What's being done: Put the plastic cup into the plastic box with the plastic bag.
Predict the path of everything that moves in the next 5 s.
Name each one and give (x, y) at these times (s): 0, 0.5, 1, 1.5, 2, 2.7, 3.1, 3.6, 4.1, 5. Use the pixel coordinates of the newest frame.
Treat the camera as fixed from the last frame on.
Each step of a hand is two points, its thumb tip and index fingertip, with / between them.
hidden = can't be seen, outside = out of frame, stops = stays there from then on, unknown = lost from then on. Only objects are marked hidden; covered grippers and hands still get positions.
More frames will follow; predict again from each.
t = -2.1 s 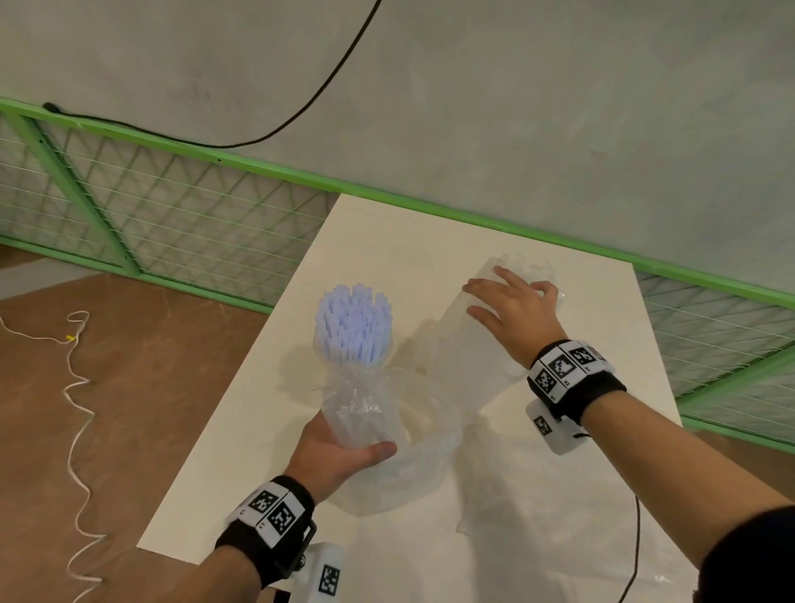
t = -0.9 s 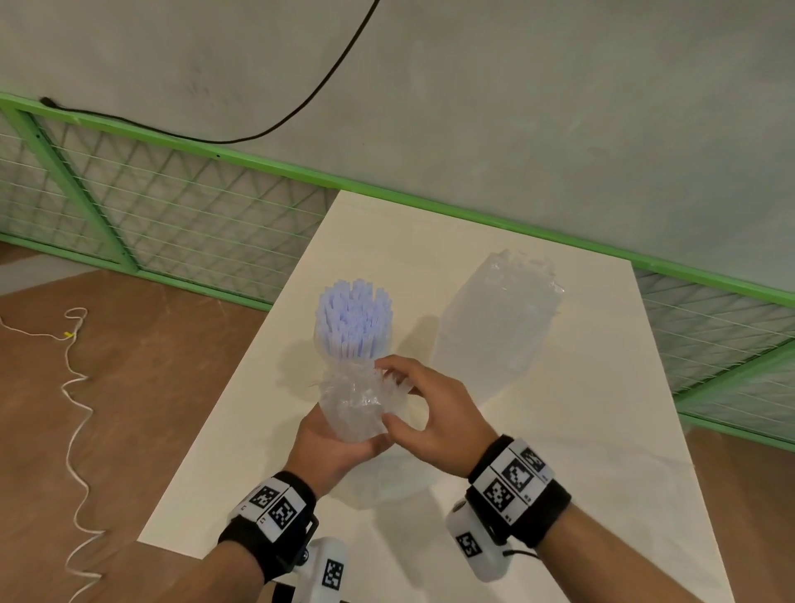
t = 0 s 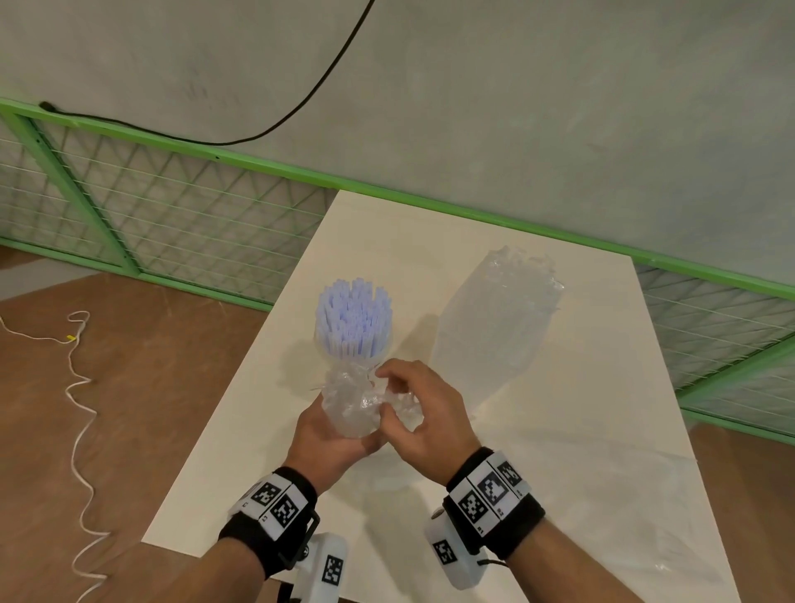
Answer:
handful of clear plastic straws: (405, 408) (429, 380) (479, 331) (535, 283) hidden hidden hidden hidden hidden hidden
handful of clear plastic straws: hidden hidden hidden hidden hidden hidden (403, 398) (429, 387) (536, 329) (557, 270)
left hand: (391, 433)/(372, 389) (388, 432)/(367, 392) (392, 433)/(374, 385) (391, 432)/(369, 391) (392, 432)/(370, 392) (400, 439)/(376, 390) (394, 430)/(376, 395) (375, 423)/(370, 401) stops
right hand: (385, 408)/(381, 382) (410, 375)/(410, 356) (531, 248)/(545, 221) (563, 202)/(575, 169) (476, 303)/(459, 279) (382, 423)/(359, 347) (384, 405)/(378, 387) (409, 377)/(405, 372) (576, 243)/(583, 226) (600, 166)/(597, 143)

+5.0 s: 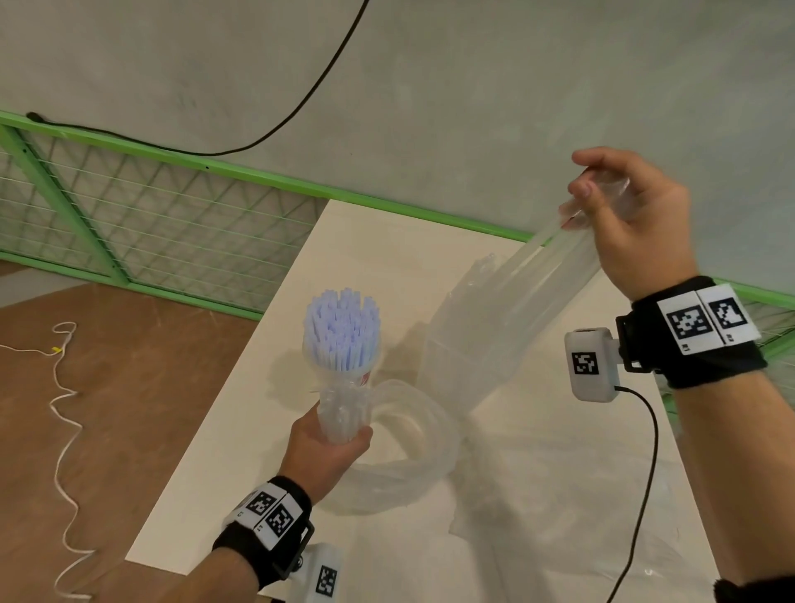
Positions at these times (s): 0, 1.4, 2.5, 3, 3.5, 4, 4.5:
bundle of clear plastic straws: (344, 412) (341, 414) (356, 414) (366, 413) (355, 408) (359, 405) (366, 413)
handful of clear plastic straws: hidden hidden hidden (401, 403) (412, 398) (419, 397) (424, 389)
left hand: (369, 432)/(363, 407) (366, 434)/(360, 412) (387, 430)/(375, 407) (408, 437)/(403, 401) (392, 418)/(394, 396) (389, 407)/(398, 406) (390, 425)/(394, 420)
right hand: (579, 179)/(576, 157) (453, 352)/(453, 297) (441, 346)/(421, 303) (384, 419)/(378, 385) (401, 394)/(394, 384) (406, 391)/(408, 383) (442, 397)/(421, 354)

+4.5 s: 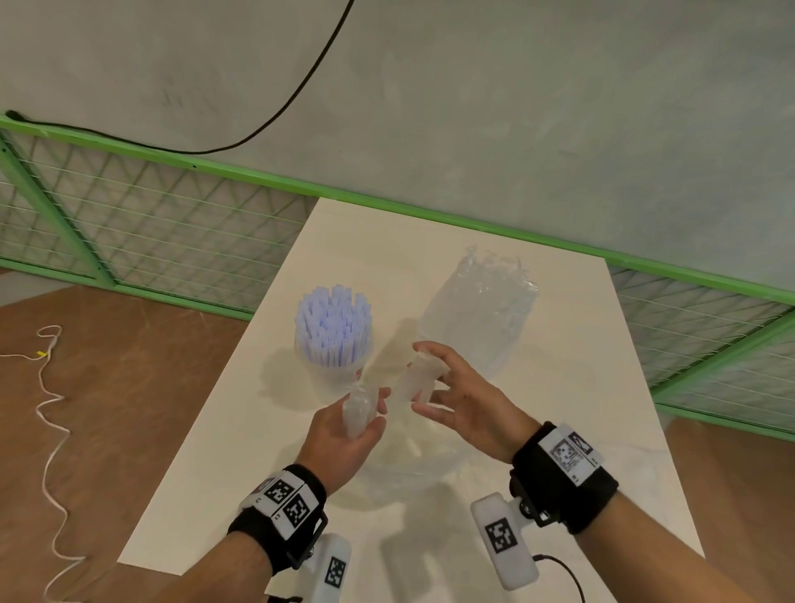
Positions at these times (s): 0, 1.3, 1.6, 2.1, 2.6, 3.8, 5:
handful of clear plastic straws: (416, 383) (468, 416) (472, 413) (422, 393) (425, 400) (514, 267) hidden
left hand: (383, 420)/(387, 415) (385, 420)/(388, 408) (388, 421)/(395, 411) (393, 426)/(404, 411) (395, 420)/(399, 416) (375, 415)/(380, 416) (374, 417)/(380, 414)
right hand: (434, 390)/(412, 348) (451, 471)/(503, 395) (416, 456)/(465, 391) (396, 445)/(419, 380) (401, 414)/(413, 389) (567, 187)/(601, 168) (436, 295)/(433, 267)

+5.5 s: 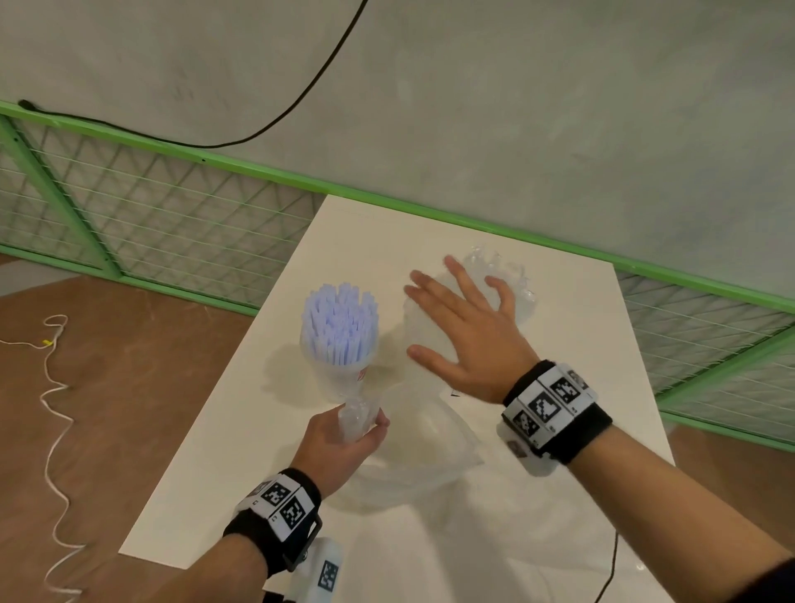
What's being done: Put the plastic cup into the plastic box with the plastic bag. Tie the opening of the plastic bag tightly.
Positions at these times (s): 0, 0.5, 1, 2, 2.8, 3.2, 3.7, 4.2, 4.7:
bundle of clear plastic straws: (356, 416) (361, 412) (534, 306) (529, 325) hidden hidden hidden hidden hidden
left hand: (387, 425)/(384, 422) (415, 481)/(404, 441) (411, 373)/(433, 347) (434, 363)/(450, 360) (443, 343)/(447, 333) (463, 346)/(469, 339) (438, 344)/(431, 327) (460, 286)/(438, 264) (470, 300)/(472, 251)
right hand: (410, 345)/(408, 290) (320, 419)/(328, 415) (599, 210)/(606, 225) (538, 231)/(547, 231) (467, 325)/(459, 317) (459, 356)/(459, 318) (434, 327)/(443, 286) (501, 279)/(510, 265) (487, 304)/(492, 260)

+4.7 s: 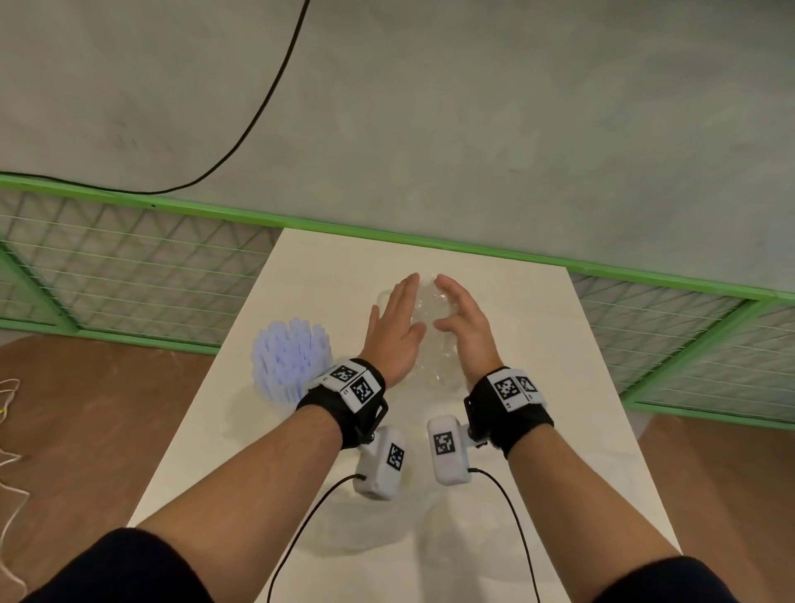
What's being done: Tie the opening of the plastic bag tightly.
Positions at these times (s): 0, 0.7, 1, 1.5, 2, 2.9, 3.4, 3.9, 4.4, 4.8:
left hand: (419, 322)/(416, 274) (414, 327)/(426, 306) (409, 312)/(414, 294) (436, 318)/(414, 283) (384, 333)/(381, 335) (407, 304)/(408, 285) (406, 301)/(408, 270) (427, 314)/(438, 288) (393, 331)/(404, 328) (396, 346)/(410, 333)
right hand: (435, 325)/(436, 281) (435, 330)/(435, 293) (435, 303)/(442, 286) (457, 332)/(438, 293) (446, 326)/(449, 291) (439, 323)/(452, 288) (435, 312)/(440, 271) (459, 337)/(450, 316) (435, 363)/(422, 347) (416, 343)/(413, 318)

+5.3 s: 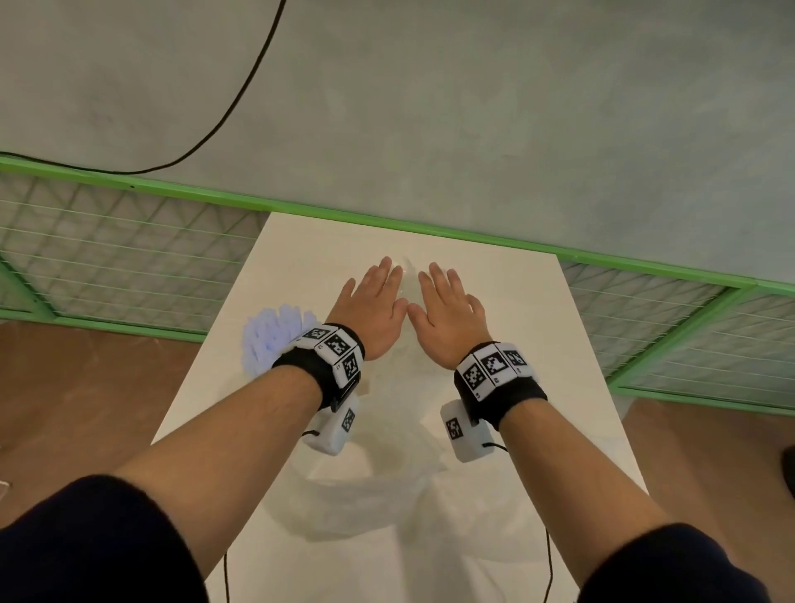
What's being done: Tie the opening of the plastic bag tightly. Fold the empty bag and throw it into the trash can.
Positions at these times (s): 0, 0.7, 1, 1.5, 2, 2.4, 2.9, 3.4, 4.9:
translucent plastic bag: (370, 475) (347, 475) (330, 461) (329, 480) (474, 505) (608, 470) (621, 458) (602, 375) (498, 444)
left hand: (400, 299)/(396, 268) (292, 459)/(286, 438) (283, 453)/(279, 442) (373, 548)/(378, 396) (424, 410)/(445, 387) (376, 348)/(387, 343) (435, 401)/(395, 335) (448, 430)/(437, 297) (408, 418)/(457, 309)
right hand: (413, 303)/(423, 273) (427, 452)/(425, 447) (417, 460)/(409, 454) (409, 445)/(425, 446) (558, 417)/(540, 399) (731, 337)/(704, 344) (643, 383)/(674, 343) (563, 392)/(606, 319) (635, 341)/(521, 371)

